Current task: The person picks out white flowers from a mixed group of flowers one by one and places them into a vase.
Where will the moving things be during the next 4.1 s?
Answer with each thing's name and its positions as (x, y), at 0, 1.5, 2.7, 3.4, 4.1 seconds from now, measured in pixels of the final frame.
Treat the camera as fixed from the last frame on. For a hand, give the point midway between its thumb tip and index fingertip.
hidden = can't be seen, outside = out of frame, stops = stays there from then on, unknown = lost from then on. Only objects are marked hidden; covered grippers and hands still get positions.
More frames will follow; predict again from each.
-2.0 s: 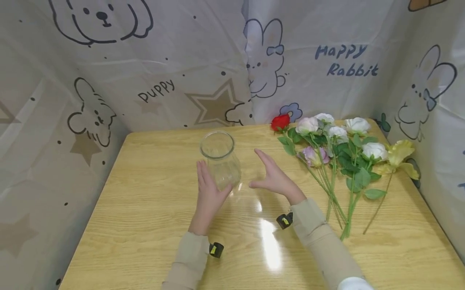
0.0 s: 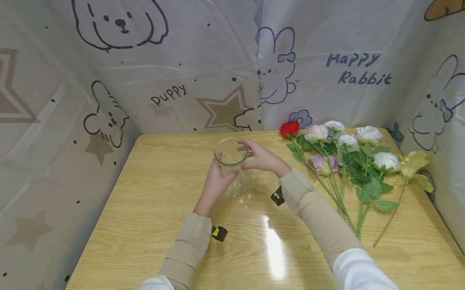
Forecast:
clear glass vase: (234, 168) (258, 174) stops
white flower spray with two blooms and a bud: (344, 166) (344, 166) (344, 166) (346, 167) (347, 157)
left hand: (226, 159) (249, 165) unknown
right hand: (234, 153) (268, 158) (335, 188) (336, 192) (337, 180)

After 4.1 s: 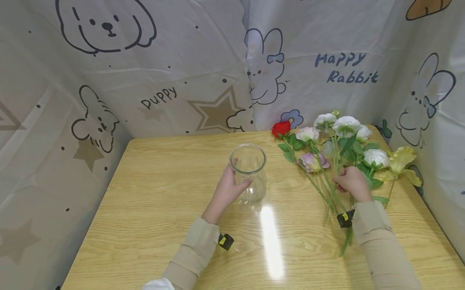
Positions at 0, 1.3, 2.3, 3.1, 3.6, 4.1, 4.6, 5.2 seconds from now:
white flower spray with two blooms and a bud: (337, 155) (318, 98) (282, 58) (243, 109) (238, 125) (236, 137) (243, 134) (243, 134)
right hand: (329, 178) (307, 129) (269, 109) (245, 146) (240, 158) (241, 161) (261, 153) (289, 153)

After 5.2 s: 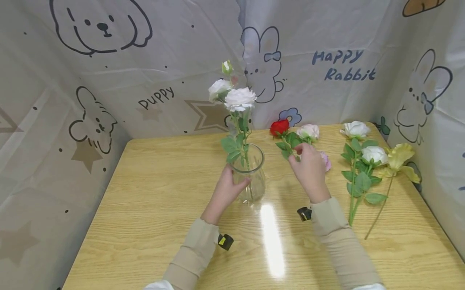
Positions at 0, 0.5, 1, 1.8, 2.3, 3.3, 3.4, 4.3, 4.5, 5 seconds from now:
white rose with leafy stem: (355, 161) (355, 161) (355, 161) (355, 161) (353, 161) (360, 130) (361, 126) (347, 92) (337, 83) (308, 72)
right hand: (287, 152) (309, 157) (330, 165) (346, 188) (341, 189) (345, 164) (346, 162) (332, 130) (323, 124) (299, 115)

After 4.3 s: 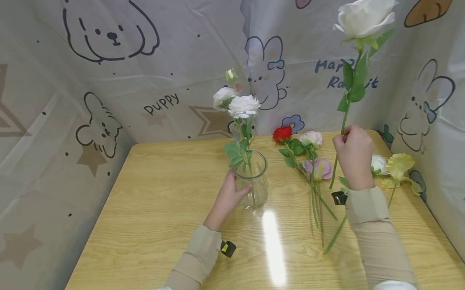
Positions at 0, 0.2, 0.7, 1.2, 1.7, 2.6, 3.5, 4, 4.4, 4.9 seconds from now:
white rose with leafy stem: (349, 101) (340, 91) (312, 81) (292, 72) (277, 66) (254, 110) (260, 123) stops
right hand: (335, 137) (326, 131) (302, 122) (284, 118) (268, 115) (253, 146) (265, 148) (279, 147) (294, 150) (314, 156)

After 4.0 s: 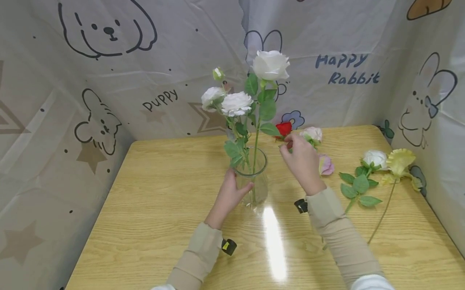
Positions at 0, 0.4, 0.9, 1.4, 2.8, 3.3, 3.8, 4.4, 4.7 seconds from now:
white rose with broad leaves: (360, 189) (360, 189) (360, 189) (360, 189) (355, 189) (363, 171) (363, 143) (346, 108) (337, 93)
right hand: (278, 143) (293, 146) (314, 152) (336, 170) (341, 208) (346, 189) (348, 161) (331, 129) (321, 117)

